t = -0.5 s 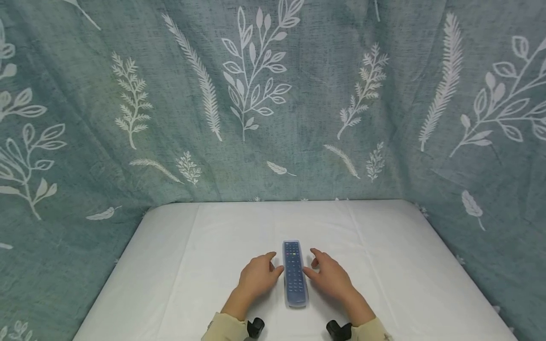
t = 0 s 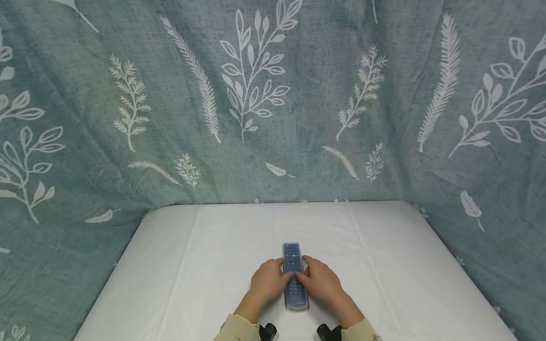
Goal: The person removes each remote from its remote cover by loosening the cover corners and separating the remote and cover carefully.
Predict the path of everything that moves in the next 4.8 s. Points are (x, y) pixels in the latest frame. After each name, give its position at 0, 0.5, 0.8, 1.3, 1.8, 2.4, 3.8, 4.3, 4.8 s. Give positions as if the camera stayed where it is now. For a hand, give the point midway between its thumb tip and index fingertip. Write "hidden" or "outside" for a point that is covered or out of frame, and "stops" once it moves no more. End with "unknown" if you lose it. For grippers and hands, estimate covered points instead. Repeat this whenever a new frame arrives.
black remote control: (294, 275) (294, 275) (296, 274) (295, 264) (294, 261) (295, 260) (294, 259) (297, 264) (296, 264)
translucent blue silicone remote cover: (294, 276) (294, 276) (296, 274) (295, 264) (294, 261) (295, 260) (294, 259) (298, 266) (296, 265)
left hand: (293, 263) (294, 263) (295, 262) (294, 255) (294, 253) (294, 253) (298, 251) (296, 250) (291, 247)
right hand: (305, 262) (304, 263) (306, 261) (306, 252) (306, 249) (305, 250) (304, 255) (306, 255) (312, 245)

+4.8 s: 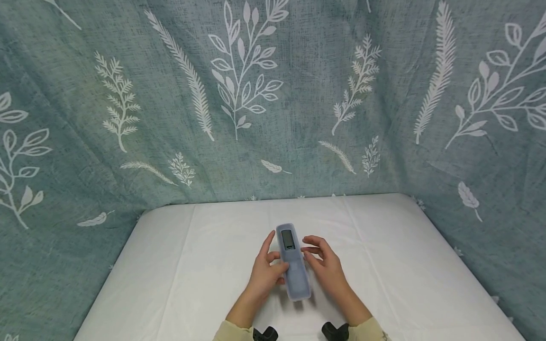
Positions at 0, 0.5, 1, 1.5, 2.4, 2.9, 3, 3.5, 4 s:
left hand: (288, 244) (294, 248) (293, 246) (292, 244) (296, 237) stops
right hand: (309, 242) (305, 232) (301, 232) (300, 236) stops

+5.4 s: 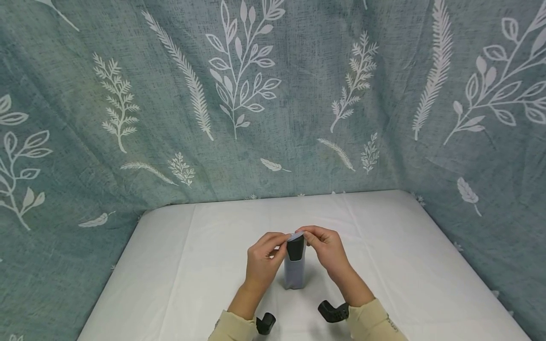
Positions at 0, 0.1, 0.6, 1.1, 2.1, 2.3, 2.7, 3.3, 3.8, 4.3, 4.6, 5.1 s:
left hand: (294, 236) (294, 236) (294, 236) (294, 235) (290, 234) (290, 235) (290, 237) (288, 240) (290, 248) stops
right hand: (305, 230) (304, 230) (305, 231) (299, 238) (299, 240) (299, 242) (300, 245) (300, 245) (304, 242) (306, 244) stops

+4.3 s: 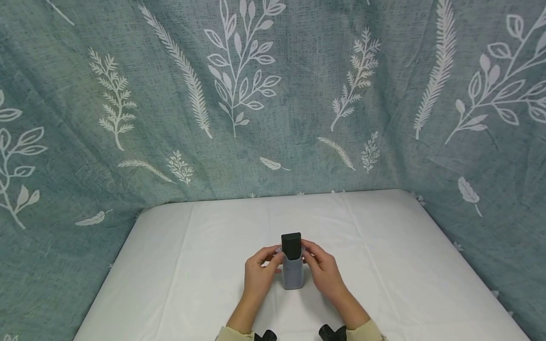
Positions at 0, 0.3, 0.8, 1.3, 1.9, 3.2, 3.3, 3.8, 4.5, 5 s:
left hand: (289, 248) (288, 248) (288, 251) (289, 256) (289, 260) (289, 264) (289, 265) (287, 269) (288, 270) (293, 275)
right hand: (306, 243) (305, 244) (306, 247) (307, 251) (308, 254) (309, 261) (309, 263) stops

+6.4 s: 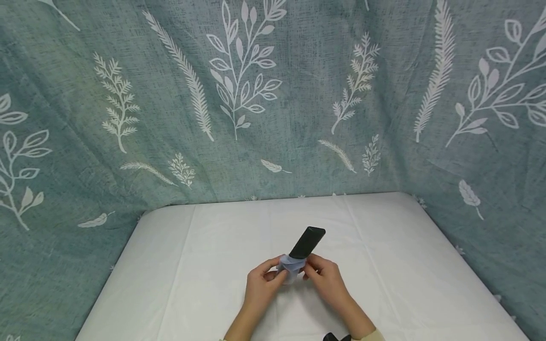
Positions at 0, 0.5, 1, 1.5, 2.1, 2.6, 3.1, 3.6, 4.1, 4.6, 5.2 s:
black remote control: (299, 254) (294, 254) (296, 257) (297, 258) (301, 260) (300, 263) (299, 265) (300, 266) (301, 266) (300, 263) (297, 260)
translucent blue silicone remote cover: (291, 265) (282, 260) (278, 256) (278, 254) (283, 256) (283, 261) (281, 264) (282, 265) (282, 265) (281, 263) (277, 260)
left hand: (293, 262) (286, 259) (284, 258) (283, 257) (284, 258) (284, 257) (279, 251) (282, 252) (282, 254) (280, 254) (273, 252)
right hand: (307, 259) (319, 245) (322, 241) (320, 244) (326, 249) (327, 253) (326, 256) (326, 256) (323, 253) (323, 251) (320, 248)

